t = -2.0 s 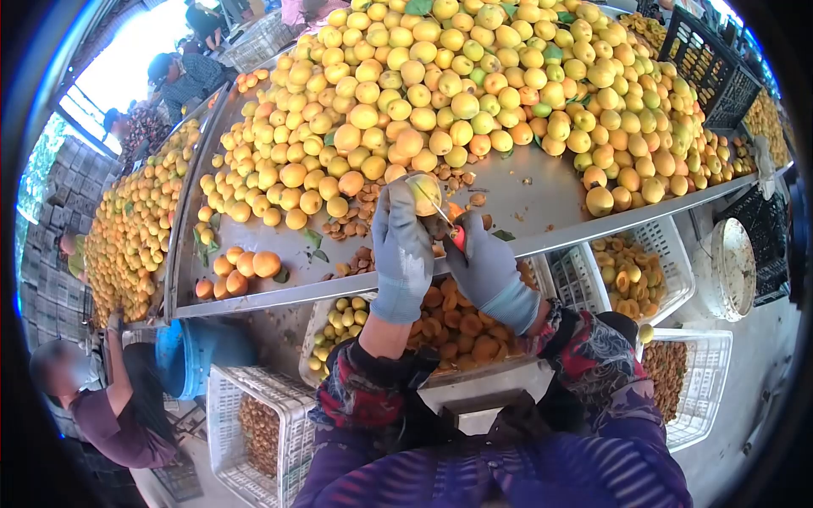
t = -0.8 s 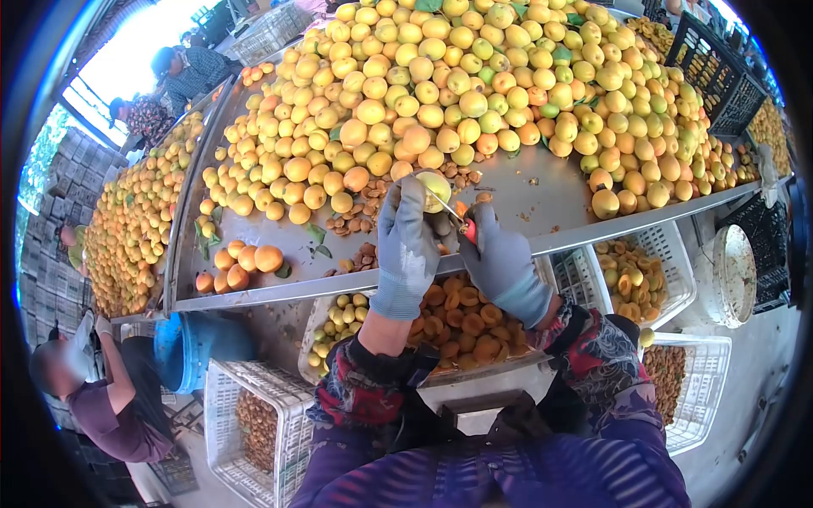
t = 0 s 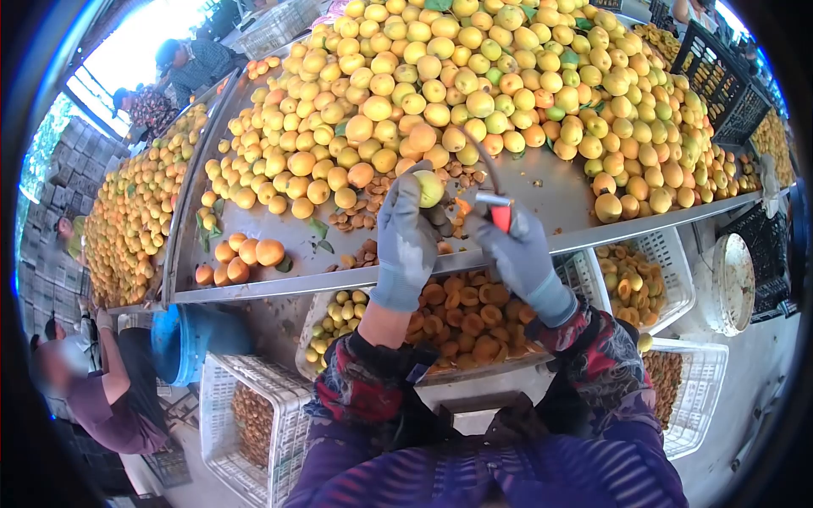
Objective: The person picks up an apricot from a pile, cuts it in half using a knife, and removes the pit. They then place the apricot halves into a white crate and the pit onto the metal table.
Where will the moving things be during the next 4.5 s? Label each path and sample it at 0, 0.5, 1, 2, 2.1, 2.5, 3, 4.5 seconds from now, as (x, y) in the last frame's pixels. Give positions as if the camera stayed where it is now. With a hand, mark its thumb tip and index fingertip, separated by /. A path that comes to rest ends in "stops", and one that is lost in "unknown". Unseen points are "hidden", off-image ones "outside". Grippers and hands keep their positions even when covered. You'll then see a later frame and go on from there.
curved knife with red handle: (498, 204) (498, 204) (527, 185) (666, 162) (629, 153) (603, 174) (580, 160) (605, 161)
yellow-green apricot: (426, 189) (473, 221) (471, 215) (487, 216) (489, 219) (496, 224) (492, 232) (501, 225)
left hand: (406, 178)/(431, 171) (464, 205)/(474, 185) (437, 187)/(485, 187) (496, 232)/(499, 185) (497, 238)/(500, 189) (507, 244)/(508, 201) (513, 246)/(502, 212) (510, 236)/(503, 199)
right hand: (465, 235)/(471, 216) (477, 214)/(476, 208) (507, 198)/(494, 207) (647, 158)/(617, 150) (607, 145)/(570, 139) (579, 151)/(544, 149) (545, 149)/(541, 154) (588, 150)/(562, 159)

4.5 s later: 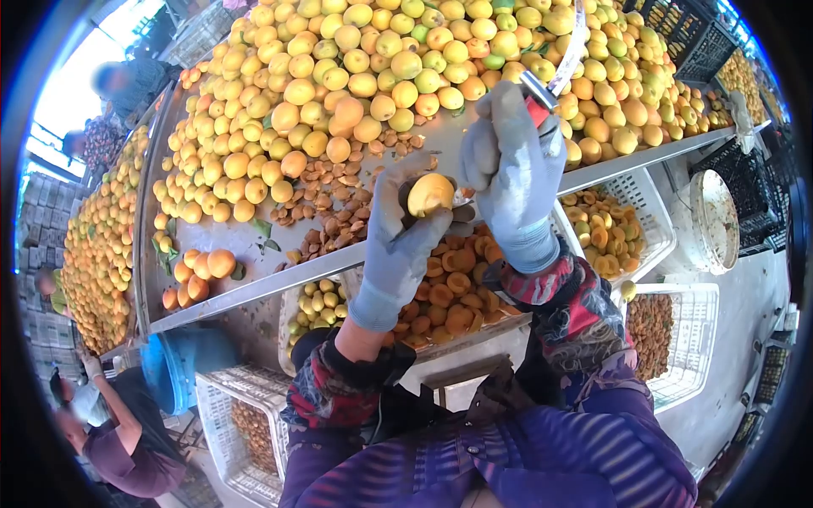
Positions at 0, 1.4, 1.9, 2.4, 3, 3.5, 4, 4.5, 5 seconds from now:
curved knife with red handle: (541, 99) (515, 96) (505, 113) (513, 102) (519, 106) (446, 141) (354, 249) (516, 101) (431, 136)
yellow-green apricot: (431, 194) (424, 202) (424, 200) (424, 200) (430, 196) (426, 197) (422, 197) (418, 198) (410, 194)
left hand: (442, 206)/(429, 164) (446, 213)/(428, 178) (443, 218)/(423, 178) (443, 224)/(431, 180) (447, 212)/(433, 171) (409, 203)/(413, 182) (383, 218)/(406, 203) (396, 178)/(426, 170) (388, 194)/(391, 174)
right hand: (515, 89)/(486, 106) (492, 86)/(470, 108) (497, 99)/(478, 120) (500, 90)/(470, 118) (504, 95)/(477, 116) (412, 143)/(417, 141) (351, 264)/(349, 224) (493, 91)/(470, 121) (412, 158)/(418, 150)

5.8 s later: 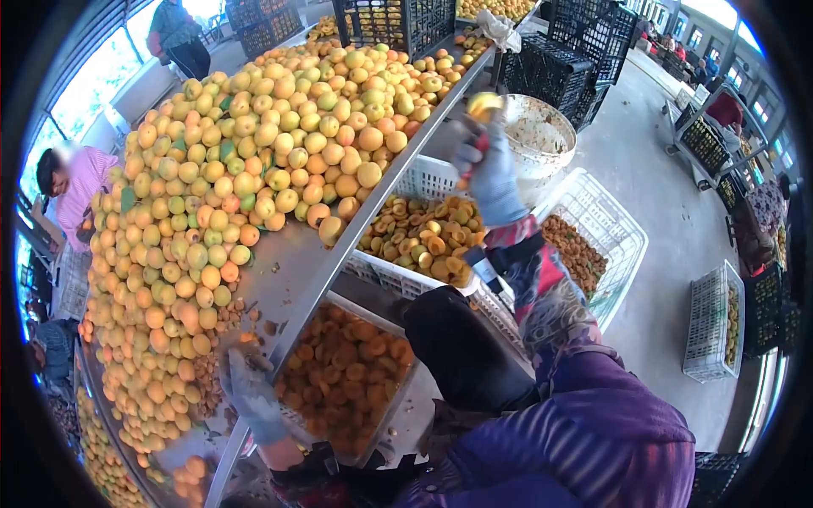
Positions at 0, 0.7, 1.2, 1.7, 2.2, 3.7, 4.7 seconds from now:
curved knife with red handle: (473, 140) (275, 205) (259, 270) (244, 289) (228, 345) (238, 355) (240, 359)
orange apricot: (174, 328) (174, 328) (182, 316) (185, 329) (198, 358) stops
left hand: (230, 353)/(234, 336) (205, 363)/(204, 351) (194, 325)/(169, 309) (174, 335)/(178, 317) (197, 372)/(186, 334) (188, 361)/(188, 343) (189, 359)/(188, 344)
right hand: (495, 118)/(472, 122) (269, 193)/(251, 225) (252, 275)/(255, 286) (243, 296)/(244, 308) (227, 347)/(241, 363) (238, 369)/(248, 361) (245, 370)/(252, 356)

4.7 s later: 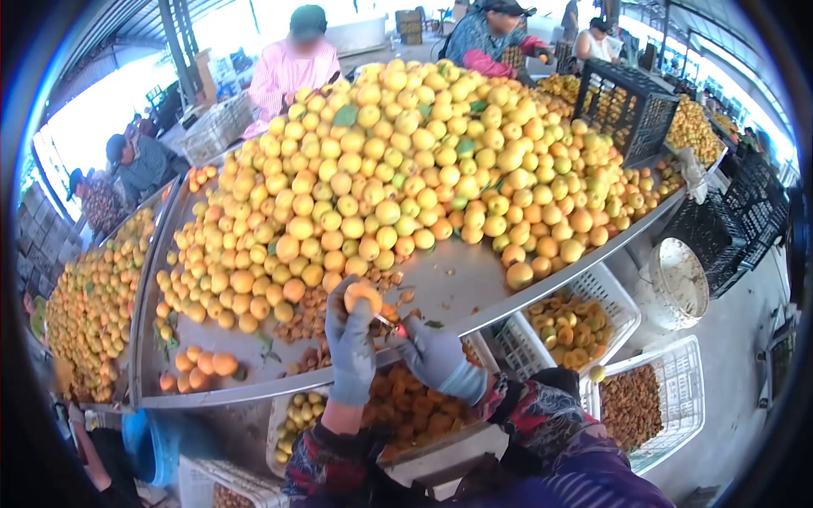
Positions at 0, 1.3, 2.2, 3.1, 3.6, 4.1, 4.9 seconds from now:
curved knife with red handle: (396, 329) (398, 333) (415, 298) (431, 300) (495, 264) (466, 292) (481, 266)
orange apricot: (363, 298) (370, 305) (398, 313) (409, 322) (423, 334) stops
brown apricot pit: hidden hidden hidden (409, 321) (427, 335) stops
left hand: (352, 298)/(352, 282) (348, 300)/(375, 297) (390, 312)/(397, 295) (410, 331)/(405, 303) (436, 344)/(432, 314) (444, 346)/(433, 315) (445, 342)/(436, 308)
right hand: (394, 341)/(410, 334) (392, 346)/(400, 345) (398, 322)/(397, 298) (433, 305)/(413, 334) (479, 264)/(454, 276) (435, 295)/(433, 295) (475, 258)/(456, 276)

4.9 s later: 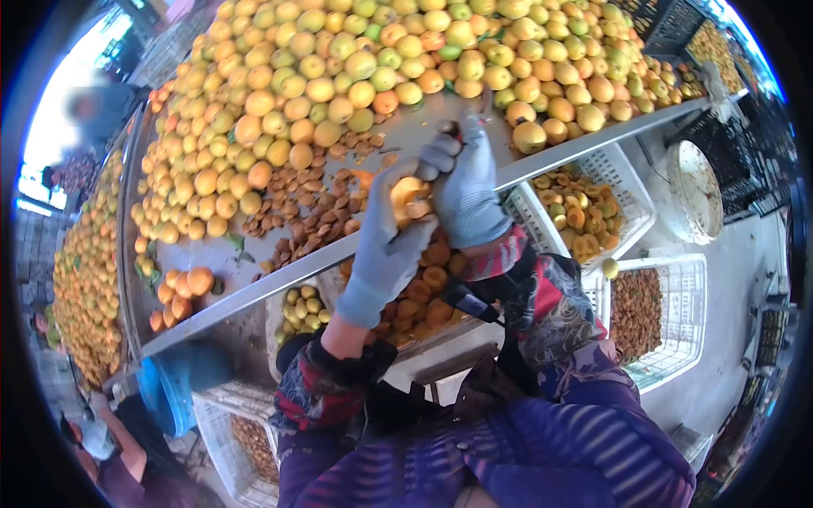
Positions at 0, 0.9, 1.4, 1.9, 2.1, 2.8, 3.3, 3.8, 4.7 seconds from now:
curved knife with red handle: (483, 117) (513, 122) (467, 105) (423, 119) (409, 146) (404, 156) hidden hidden hidden
orange apricot: (409, 199) (430, 236) hidden hidden hidden hidden hidden hidden hidden
yellow-orange apricot: (528, 137) (480, 141) (441, 147) (365, 165) (365, 167) (368, 170) (384, 175) (379, 168) (369, 156)
left hand: (437, 217)/(423, 170) (442, 252)/(440, 220) (405, 199)/(378, 145) (365, 180)/(363, 142) (362, 181)/(366, 140) (359, 192)/(362, 157) (389, 173)/(392, 151) (435, 160)/(427, 136) (332, 179)/(358, 151)
right hand: (474, 107)/(449, 129) (520, 133)/(527, 122) (462, 124)/(455, 124) (431, 122)/(420, 156) (425, 146)/(414, 184) (432, 167)/(408, 166) (391, 180)/(387, 170) (393, 187)/(375, 161) (444, 157)/(431, 157)

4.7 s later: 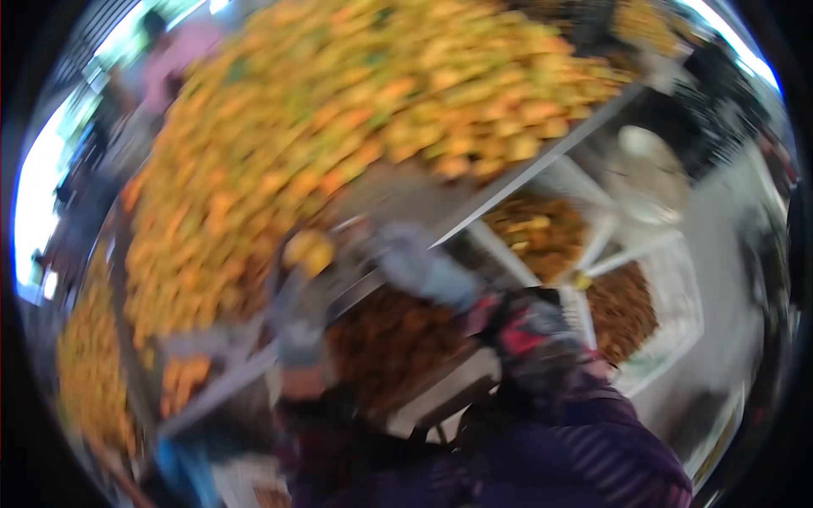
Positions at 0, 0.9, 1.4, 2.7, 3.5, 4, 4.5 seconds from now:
curved knife with red handle: hidden (330, 276) (325, 277) (324, 276) (323, 284) (316, 278) (333, 245)
yellow-orange apricot: (309, 251) (285, 269) (272, 269) (270, 272) (273, 274) (259, 277) (322, 273)
left hand: (286, 273)/(302, 246) (282, 283)/(278, 239) (278, 281)/(274, 246) (275, 285)/(266, 245) (268, 280)/(257, 247) (250, 287)/(260, 259) (320, 281)/(311, 248)
right hand: (380, 231)/(367, 234) (325, 286)/(333, 285) (322, 290)/(331, 285) (323, 289)/(338, 293) (322, 301)/(331, 298) (317, 294)/(320, 293) (326, 276)/(318, 249)

